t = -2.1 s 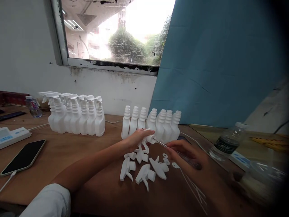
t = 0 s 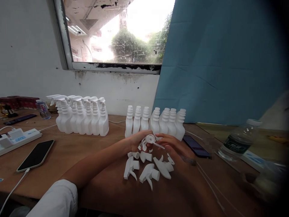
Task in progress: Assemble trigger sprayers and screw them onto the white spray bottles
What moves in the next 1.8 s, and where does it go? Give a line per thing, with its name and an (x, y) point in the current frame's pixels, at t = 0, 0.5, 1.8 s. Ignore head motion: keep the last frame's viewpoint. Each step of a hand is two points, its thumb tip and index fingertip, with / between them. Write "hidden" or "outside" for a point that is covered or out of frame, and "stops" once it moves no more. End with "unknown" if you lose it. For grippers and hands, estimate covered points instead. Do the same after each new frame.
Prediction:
small screwdriver: (177, 154) (176, 158) (185, 148)
white trigger sprayer head: (148, 141) (146, 141) (121, 158)
left hand: (155, 138)/(152, 141) (154, 136)/(152, 140) (125, 117)/(124, 115)
right hand: (166, 146)/(159, 144) (160, 148)/(152, 145) (172, 146)/(171, 149)

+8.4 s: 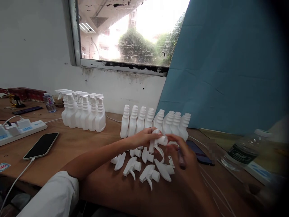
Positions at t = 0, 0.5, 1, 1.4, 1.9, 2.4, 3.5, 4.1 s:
small screwdriver: (180, 157) (186, 158) (181, 155) (180, 157) (175, 160) (185, 151) (187, 150) (195, 156)
white trigger sprayer head: (157, 140) (151, 137) (150, 136) (150, 136) (152, 139) (139, 144) (134, 158) (134, 158)
white trigger sprayer head: (99, 96) (99, 96) (99, 96) (99, 96) (99, 96) (99, 96) (99, 96) (119, 93)
white plastic bottle: (100, 118) (100, 118) (100, 118) (100, 118) (100, 118) (100, 118) (100, 119) (109, 136)
left hand: (163, 135)/(160, 137) (158, 130)/(152, 134) (158, 132)/(152, 134) (156, 129)/(151, 133) (156, 131)/(157, 140) (141, 151)/(137, 146) (103, 97)/(100, 93) (117, 92)/(118, 89)
right hand: (164, 145)/(164, 139) (168, 146)/(172, 151) (166, 146)/(168, 152) (163, 145)/(167, 151) (162, 145)/(160, 138) (172, 144)/(170, 150) (173, 142)/(173, 149) (172, 144)/(170, 146)

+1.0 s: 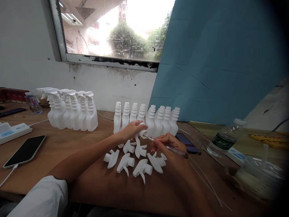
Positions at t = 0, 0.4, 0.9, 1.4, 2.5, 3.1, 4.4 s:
small screwdriver: (170, 148) (169, 149) (165, 152) (175, 143) (176, 142) (182, 147) hidden
white trigger sprayer head: (141, 131) (141, 131) (144, 134) (131, 140) (126, 154) stops
white trigger sprayer head: (89, 95) (89, 95) (89, 95) (89, 95) (87, 94) (106, 89) (202, 141)
white plastic bottle: (92, 117) (92, 117) (92, 117) (92, 117) (91, 117) (97, 134) (141, 179)
left hand: (149, 127)/(144, 130) (147, 124)/(143, 128) (147, 126)/(148, 134) (134, 147)/(130, 142) (91, 95)/(89, 90) (104, 88)/(104, 84) (167, 179)/(164, 159)
right hand: (156, 140)/(159, 146) (153, 139)/(158, 145) (153, 140)/(151, 132) (163, 138)/(161, 143) (163, 135)/(163, 142) (162, 137)/(160, 140) unknown

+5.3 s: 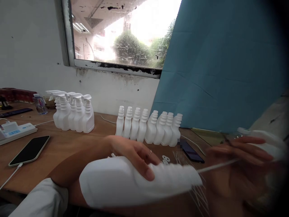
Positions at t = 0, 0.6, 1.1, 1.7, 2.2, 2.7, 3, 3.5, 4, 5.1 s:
small screwdriver: (246, 152) (280, 165) (202, 150) (203, 152) (177, 158) (171, 158) (167, 162) (166, 156) (162, 160) (182, 145)
white trigger sprayer head: (264, 142) (266, 138) (192, 138) (181, 132) (146, 139) (143, 137) (143, 138) (140, 139) (140, 140) (131, 148)
white plastic bottle: (135, 181) (106, 120) (112, 123) (114, 122) stops
thin plastic dip tube: (218, 166) (218, 197) hidden hidden hidden hidden hidden hidden hidden hidden
left hand: (154, 178)/(162, 175) (114, 115)/(112, 106) (116, 120)/(114, 111) (120, 112)/(116, 105) (150, 131)/(149, 134) (148, 133)/(145, 134) (149, 137)/(146, 137) (147, 135)/(144, 135) (147, 135)/(145, 138) (127, 147)/(132, 147)
right hand: (269, 161)/(247, 144) (238, 144)/(250, 158) (191, 139)/(192, 135) (185, 137)/(185, 134) (168, 145)/(160, 136) (155, 147)/(155, 151) (153, 155)/(151, 156) (152, 149)/(152, 150) (151, 150)/(143, 145) (170, 139)/(168, 145)

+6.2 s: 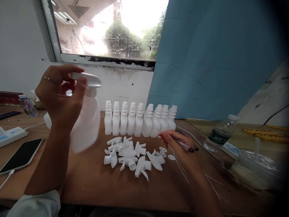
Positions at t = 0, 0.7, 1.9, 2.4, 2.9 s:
small screwdriver: (181, 143) (191, 144) (187, 144) (185, 144) (188, 144)
white trigger sprayer head: (88, 81) (177, 124) (188, 134) (189, 135) (192, 135)
white plastic bottle: (86, 122) (147, 177) (141, 163) (135, 176) (135, 175)
left hand: (88, 79)/(84, 70) (164, 148)/(159, 133) (165, 165)/(162, 151) (166, 174)/(160, 162) (165, 176)/(159, 162)
right hand: (164, 133)/(160, 137) (174, 135)/(169, 133) (172, 134)/(169, 133) (178, 140)/(168, 134) (179, 143)/(168, 131)

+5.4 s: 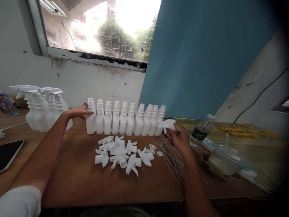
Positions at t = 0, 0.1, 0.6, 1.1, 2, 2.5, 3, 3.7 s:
small screwdriver: hidden (178, 132) (170, 135) (156, 144) (153, 146) (154, 144) (153, 146) (154, 143)
white trigger sprayer head: hidden (169, 124) (155, 126) (134, 135) (130, 131) (129, 132) stops
left hand: (96, 114)/(95, 104) (96, 114)/(95, 105) (97, 113)/(98, 107) (137, 127)/(136, 131) (137, 130)/(132, 131) (135, 125)/(130, 131) (135, 128)/(131, 130) (134, 126)/(130, 131)

